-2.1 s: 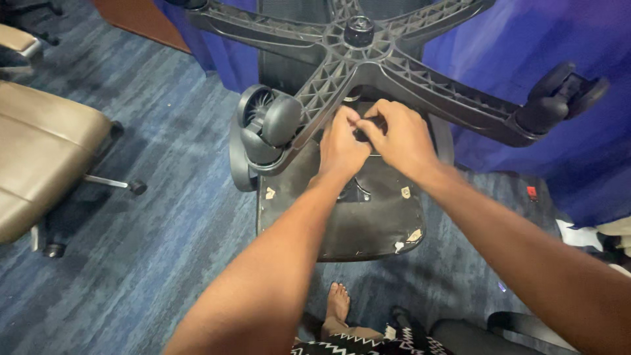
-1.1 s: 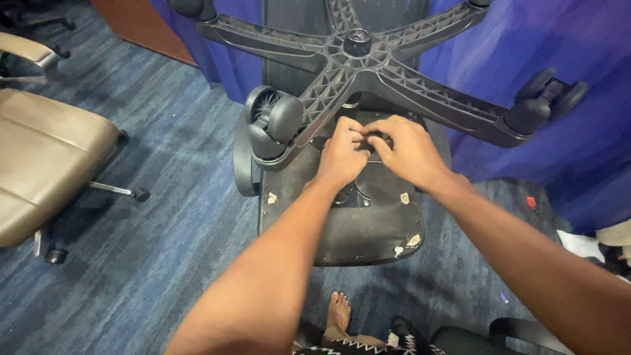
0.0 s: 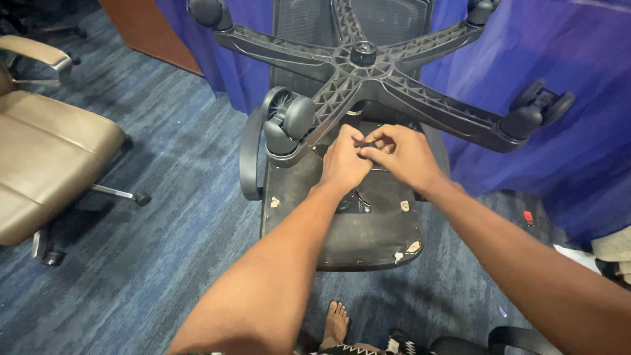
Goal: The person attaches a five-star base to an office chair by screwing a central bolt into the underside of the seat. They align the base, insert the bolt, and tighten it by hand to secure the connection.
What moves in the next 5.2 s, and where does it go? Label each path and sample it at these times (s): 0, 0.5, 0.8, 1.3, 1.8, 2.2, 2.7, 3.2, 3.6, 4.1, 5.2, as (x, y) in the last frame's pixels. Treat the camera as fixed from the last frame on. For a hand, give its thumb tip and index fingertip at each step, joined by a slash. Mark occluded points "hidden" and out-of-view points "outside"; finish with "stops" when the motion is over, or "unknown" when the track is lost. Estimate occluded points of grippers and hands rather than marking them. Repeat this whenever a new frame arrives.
right hand: (364, 154)/(369, 144) (363, 149)/(369, 139) (364, 146)/(369, 131) (368, 143)/(371, 145) (360, 152)/(375, 146) (364, 145)/(376, 138) (370, 149)/(371, 134) (362, 150)/(361, 133) (361, 148)/(367, 132) (367, 149)/(369, 133) (365, 141)/(373, 143)

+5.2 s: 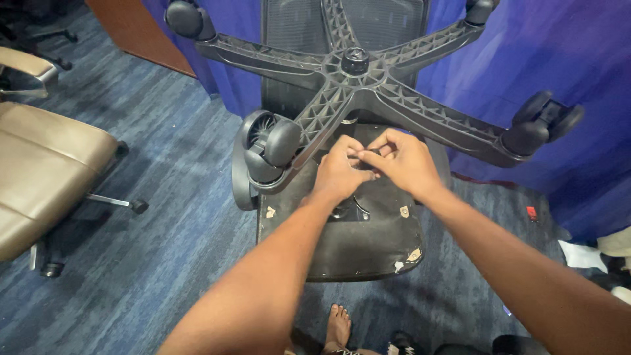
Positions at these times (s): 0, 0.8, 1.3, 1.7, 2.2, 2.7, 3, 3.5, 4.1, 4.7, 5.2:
right hand: (363, 153)/(372, 154) (371, 167)/(376, 150) (373, 167)/(373, 148) (374, 167)/(378, 153) (375, 169)/(373, 152) (373, 162)/(387, 159) (370, 164)/(380, 153) (374, 164)/(387, 153) (371, 166)/(385, 158) (375, 166)/(388, 158) (375, 170)/(385, 155)

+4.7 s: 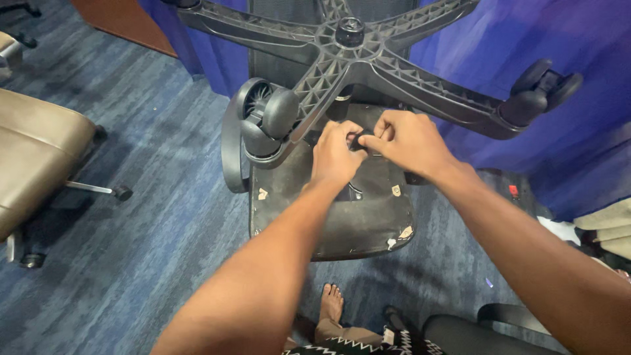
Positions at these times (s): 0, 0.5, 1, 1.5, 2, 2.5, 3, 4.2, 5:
black-handled screwdriver: (358, 141) (367, 140) (372, 142) (364, 148) (371, 142) (368, 148) (367, 150) (365, 149) (365, 145)
left hand: (368, 156)/(361, 132) (370, 158)/(364, 136) (373, 159)/(365, 133) (373, 160)/(362, 137) (372, 156)/(371, 135) (371, 166)/(364, 140) (380, 164)/(365, 145) (377, 161)/(365, 137) (376, 160)/(367, 137)
right hand: (368, 142)/(381, 134) (369, 147)/(379, 131) (368, 145)/(372, 132) (373, 142)/(392, 145) (372, 155)/(381, 140) (365, 147)/(384, 142) (368, 142)/(386, 146) (368, 141)/(392, 148) (369, 140)/(393, 147)

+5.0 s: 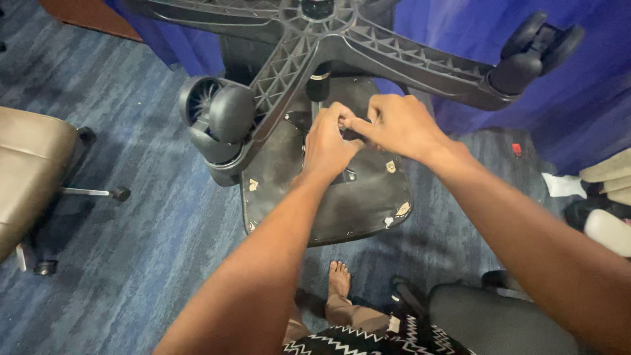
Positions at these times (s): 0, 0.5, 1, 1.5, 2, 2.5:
black-handled screwdriver: (350, 131) (352, 130) (347, 133) (346, 127) (354, 125) (361, 122)
left hand: (364, 146)/(351, 122) (365, 146)/(353, 124) (359, 146)/(350, 122) (352, 137)/(342, 117) (353, 142)/(351, 120) (362, 142)/(352, 117)
right hand: (353, 126)/(379, 130) (357, 121)/(380, 131) (354, 129)/(375, 128) (341, 135)/(361, 119) (350, 131)/(366, 113) (356, 136)/(368, 116)

